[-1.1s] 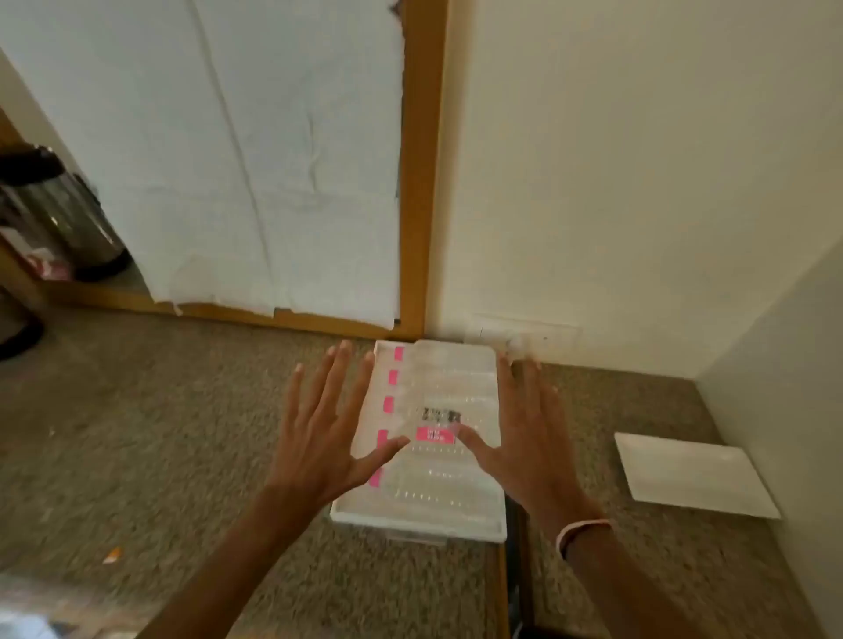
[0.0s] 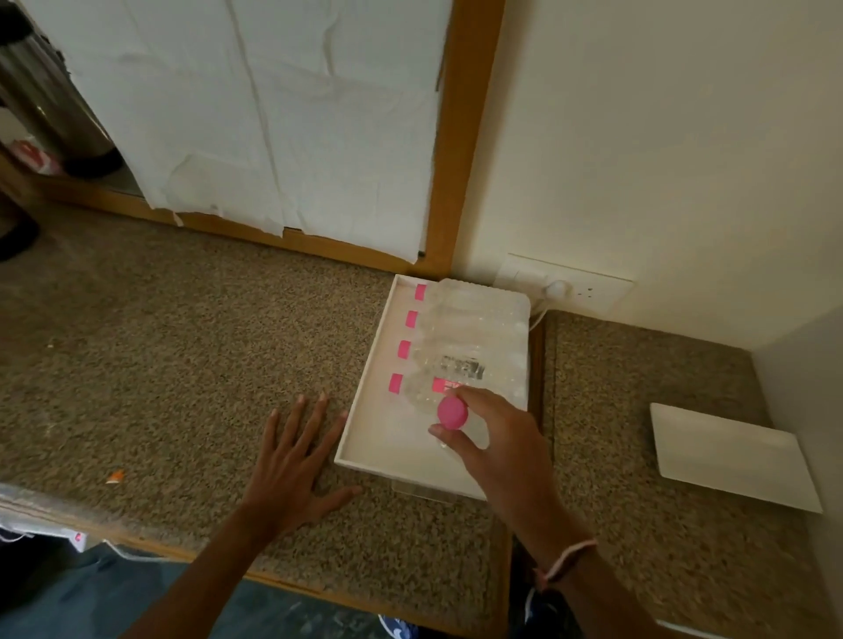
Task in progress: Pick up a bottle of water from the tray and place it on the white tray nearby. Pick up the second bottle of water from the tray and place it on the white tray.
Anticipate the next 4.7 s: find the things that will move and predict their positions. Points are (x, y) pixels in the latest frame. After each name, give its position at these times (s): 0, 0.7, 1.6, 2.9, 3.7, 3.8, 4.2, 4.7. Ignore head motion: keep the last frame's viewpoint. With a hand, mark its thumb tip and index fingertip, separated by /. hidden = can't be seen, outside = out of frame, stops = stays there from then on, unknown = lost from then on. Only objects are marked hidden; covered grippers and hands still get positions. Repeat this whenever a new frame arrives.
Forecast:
clear water bottle with pink cap: (449, 426) (746, 419) (744, 426) (735, 424) stops
clear water bottle with pink cap: (448, 390) (448, 390) (448, 390) (463, 403) (541, 384) (572, 383) (817, 357) outside
left hand: (358, 491)/(339, 424) (627, 477)/(589, 382) (659, 496)/(618, 422) (367, 482)/(344, 404) (385, 471)/(350, 379) (414, 463)/(376, 367) (620, 480)/(575, 372) (682, 497)/(628, 408)
right hand: (430, 426)/(446, 391) (752, 409)/(752, 367) (763, 415)/(766, 393) (398, 399)/(395, 389) (548, 368)/(565, 334) (592, 366)/(609, 327) outside outside

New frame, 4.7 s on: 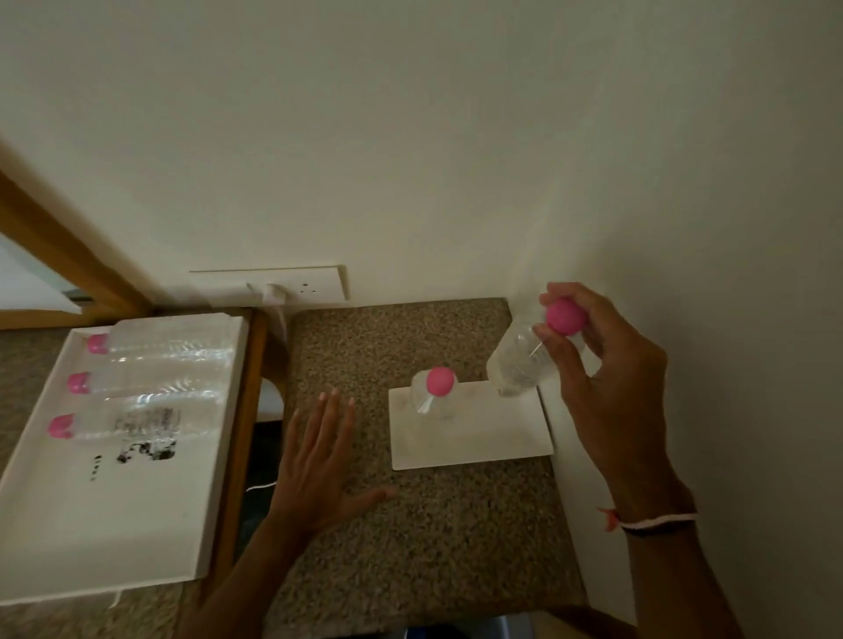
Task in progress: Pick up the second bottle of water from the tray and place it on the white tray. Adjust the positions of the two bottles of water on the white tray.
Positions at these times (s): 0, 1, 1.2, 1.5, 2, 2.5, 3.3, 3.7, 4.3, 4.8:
clear water bottle with pink cap: (432, 395) (432, 395) (432, 395) (432, 395) (432, 395) (413, 398) (363, 410) (360, 407) (359, 413) (357, 417)
clear water bottle with pink cap: (529, 352) (518, 402) (517, 400) (517, 398) (517, 398) (495, 399) (448, 403) (445, 404) (448, 405) (456, 406)
small white rectangular tray: (469, 423) (469, 423) (469, 423) (469, 423) (469, 427) (447, 425) (409, 432) stops
left hand: (395, 494)/(352, 408) (403, 489)/(366, 414) (395, 467)/(365, 405) (379, 413)/(371, 392) (394, 424)/(396, 398) (374, 422)/(378, 395) (331, 440)/(331, 417) (328, 450)/(323, 424) (377, 459)/(345, 416) (373, 460)/(341, 415)
right hand: (543, 326)/(554, 287) (519, 389)/(529, 357) (515, 393)/(541, 353) (539, 454)/(538, 450) (536, 449)/(534, 443) (508, 451)/(516, 443) (474, 426)/(481, 418) (479, 427)/(477, 406) (424, 452)/(443, 395) (434, 451)/(447, 402)

